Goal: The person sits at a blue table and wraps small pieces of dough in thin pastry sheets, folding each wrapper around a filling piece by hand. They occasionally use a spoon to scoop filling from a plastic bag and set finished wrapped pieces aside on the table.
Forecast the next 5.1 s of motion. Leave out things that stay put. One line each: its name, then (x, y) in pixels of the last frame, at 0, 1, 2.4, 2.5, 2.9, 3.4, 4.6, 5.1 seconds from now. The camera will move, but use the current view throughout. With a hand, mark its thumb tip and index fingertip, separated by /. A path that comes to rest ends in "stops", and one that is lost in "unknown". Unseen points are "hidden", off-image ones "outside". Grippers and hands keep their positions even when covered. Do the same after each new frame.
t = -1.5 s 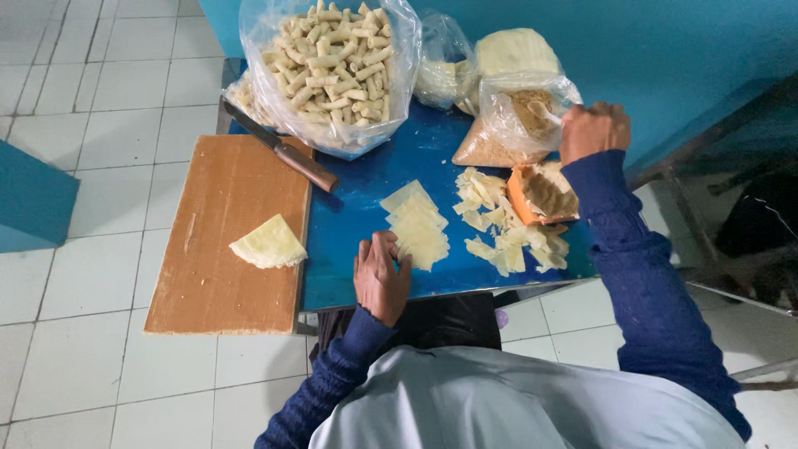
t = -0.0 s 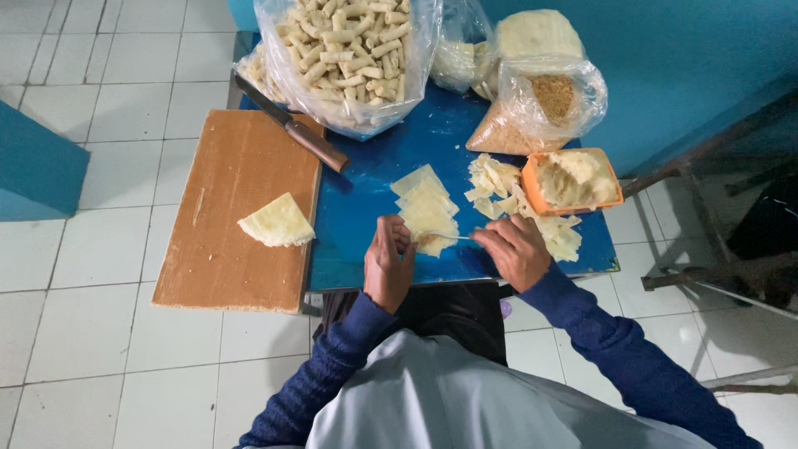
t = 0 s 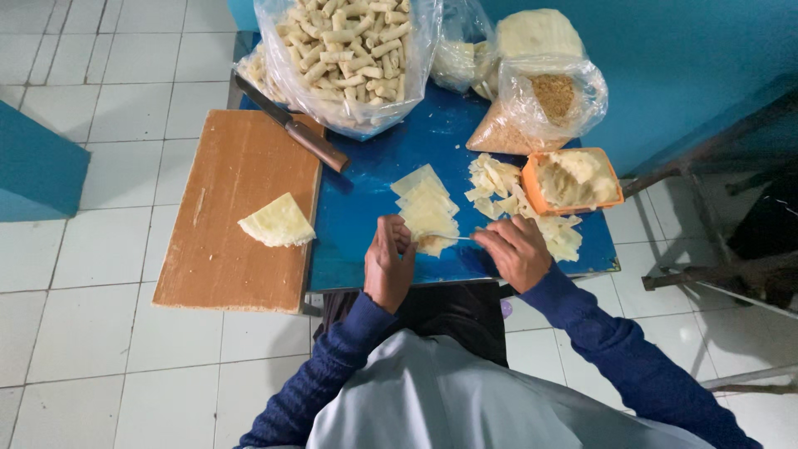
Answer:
white plastic spoon: (446, 237) (566, 120) stops
left hand: (414, 244)/(402, 224) (420, 256)/(412, 233) (422, 259)/(415, 234) (422, 260)/(415, 233) (423, 264)/(418, 232) (422, 258)/(421, 240) (425, 234)/(422, 232) (421, 224)/(423, 225)
right hand: (485, 243)/(477, 235) (467, 233)/(467, 225) (459, 249)/(459, 225) (457, 251)/(455, 225) (451, 250)/(446, 230) (447, 232)/(446, 226) (436, 239)/(439, 230) (440, 237)/(439, 228)

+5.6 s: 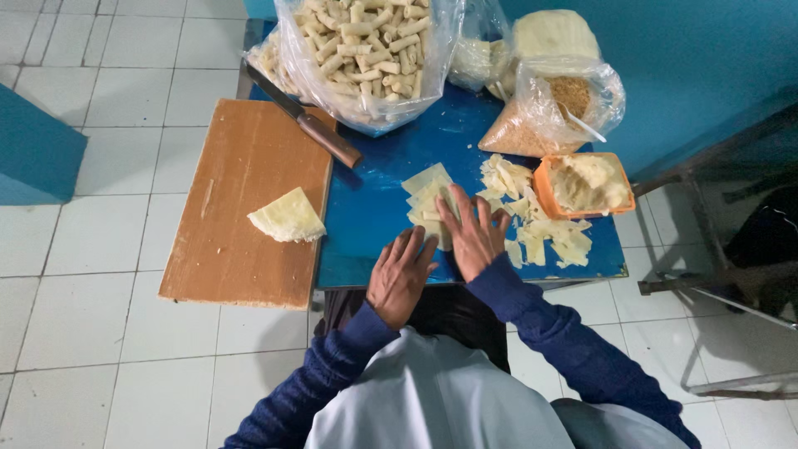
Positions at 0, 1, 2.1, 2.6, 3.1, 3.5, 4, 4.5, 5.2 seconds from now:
white plastic spoon: (582, 125) hidden (579, 114) (584, 122) (455, 224) (452, 232) (612, 98) (577, 123) (577, 123)
left hand: (432, 268)/(433, 235) (441, 272)/(440, 238) (418, 246)/(403, 225) (414, 235)/(412, 231) (417, 232)/(411, 221) (419, 239)/(418, 225) (427, 241)/(424, 223) (426, 251)/(427, 227) (429, 252)/(428, 227)
right hand: (462, 226)/(439, 196) (556, 28)/(541, 12) (600, 113)/(597, 111) (613, 139)/(612, 133) (487, 224)/(484, 220) (487, 237)/(481, 231) (640, 115)/(636, 117) (464, 236)/(471, 232) (460, 240)/(457, 224)

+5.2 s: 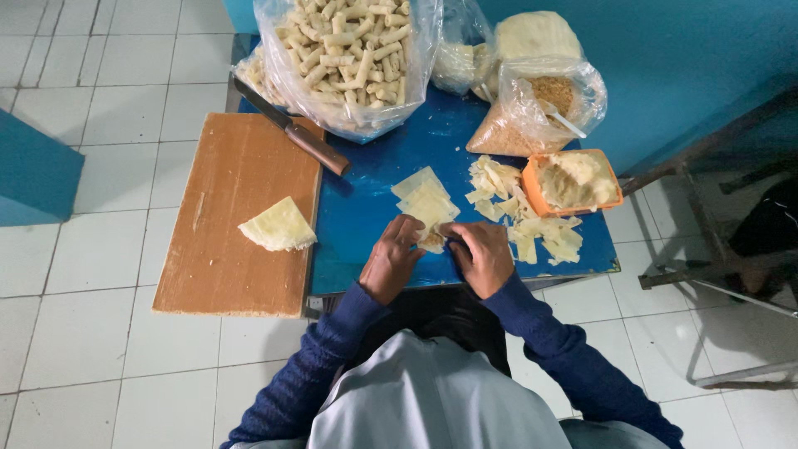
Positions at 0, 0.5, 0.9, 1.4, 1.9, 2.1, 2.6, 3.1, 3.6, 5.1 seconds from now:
thin pastry wrapper: (431, 233) (431, 234) (431, 229) (427, 233) (427, 230) (425, 228) (427, 227) (426, 226) (424, 227) (448, 169)
left hand: (423, 255)/(421, 230) (426, 260)/(423, 233) (422, 234)/(422, 233) (421, 236)/(420, 229) (420, 225)/(420, 227) (424, 234)/(420, 224) (425, 233)/(417, 215) (417, 225)/(418, 225) (416, 227)/(417, 218) (413, 258)/(423, 241)
right hand: (454, 242)/(450, 226) (448, 235)/(445, 229) (442, 227)/(438, 219) (439, 234)/(437, 226) (437, 229)/(435, 226) (431, 227)/(432, 223) (426, 223)/(428, 219) (430, 221)/(427, 218) (431, 227)/(429, 220) (451, 168)/(445, 129)

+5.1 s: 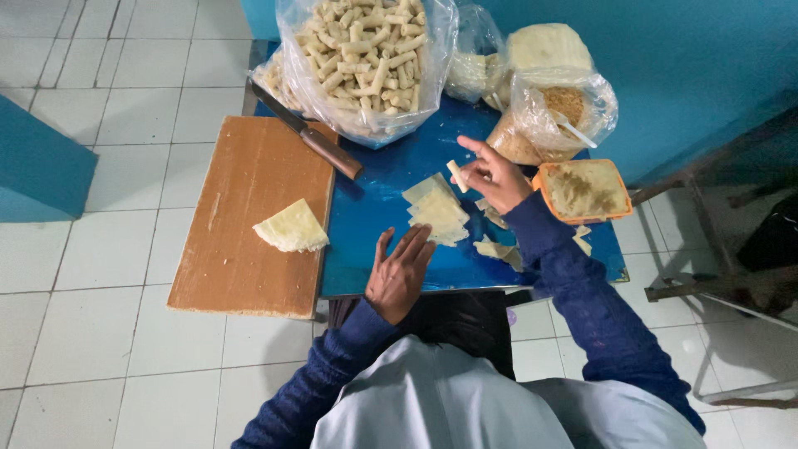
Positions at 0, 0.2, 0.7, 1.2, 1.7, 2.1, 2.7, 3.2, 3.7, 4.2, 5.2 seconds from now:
white plastic spoon: (574, 131) (574, 131) (573, 133) (572, 123) (576, 123) (557, 138) (456, 223) (451, 231) (577, 132) stops
thin pastry wrapper: (458, 176) (447, 81) hidden hidden hidden hidden hidden hidden hidden hidden hidden
left hand: (420, 263)/(431, 246) (418, 263)/(430, 245) (431, 269)/(438, 243) (429, 268)/(438, 243) (411, 233)/(406, 222) (411, 227)/(403, 221) (414, 221)/(410, 223) (413, 227)/(410, 218) (412, 223)/(415, 216) (421, 231)/(426, 222) (431, 225)/(425, 210)
right hand: (461, 175)/(456, 136) (475, 83)/(467, 53) (577, 113)/(581, 113) (593, 125)/(595, 132) (593, 121)/(591, 120) (582, 153)/(579, 146) (483, 228)/(479, 224) (483, 244)/(472, 232) (603, 154)/(598, 150) (466, 235)/(472, 226) (451, 240)/(451, 230)

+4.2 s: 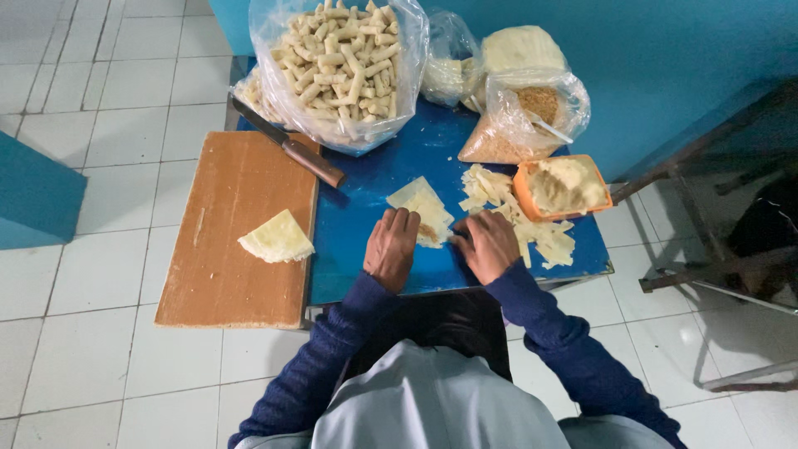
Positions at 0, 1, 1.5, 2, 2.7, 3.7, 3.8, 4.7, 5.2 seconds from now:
left hand: (410, 235)/(413, 226) (419, 229)/(413, 214) (417, 223)/(418, 226) (419, 218)/(417, 221) (411, 219)/(422, 217) (418, 217)/(421, 216) (418, 216)/(421, 217) (419, 221)/(418, 216) (412, 219)/(417, 217)
right hand: (455, 237)/(460, 227) (440, 242)/(439, 232) (437, 221)/(438, 216) (433, 235)/(429, 218) (456, 238)/(423, 224) (459, 242)/(425, 232) (459, 244)/(426, 233) (428, 219)/(428, 215) (428, 224)/(428, 217)

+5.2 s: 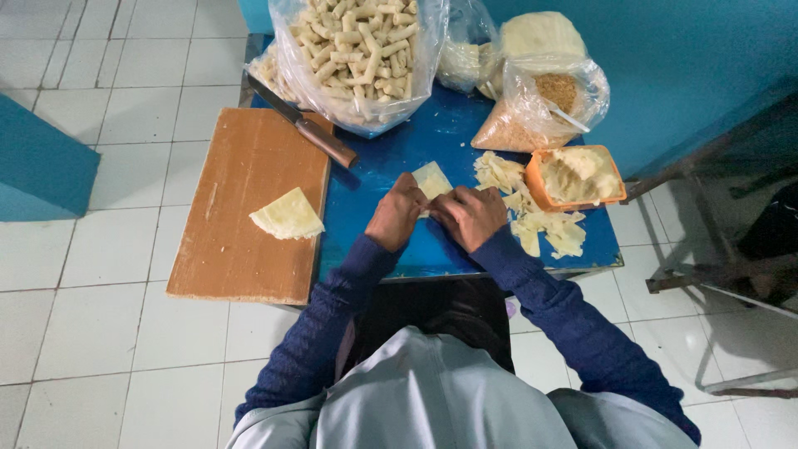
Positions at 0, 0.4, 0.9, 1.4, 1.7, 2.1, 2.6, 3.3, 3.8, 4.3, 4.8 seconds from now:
thin pastry wrapper: (428, 208) (427, 208) (430, 212) (434, 209) (432, 210) (432, 207) (441, 193) (433, 178) (414, 28) hidden hidden
left hand: (421, 206)/(426, 203) (422, 205)/(424, 203) (422, 205)/(424, 204) (431, 210)/(431, 198) (429, 208)/(429, 199) (428, 206)/(427, 200) (420, 226)/(424, 204) (415, 234)/(425, 209) (418, 234)/(427, 212) (416, 235)/(424, 211) (414, 223)/(407, 205)
right hand: (436, 211)/(437, 204) (433, 207)/(438, 199) (438, 213)/(438, 203) (436, 206)/(436, 198) (434, 208)/(438, 202) (440, 207)/(438, 198) (453, 208)/(436, 179) (431, 179)/(423, 144) (452, 16)/outside (575, 105)/(580, 104) (591, 104)/(597, 114)

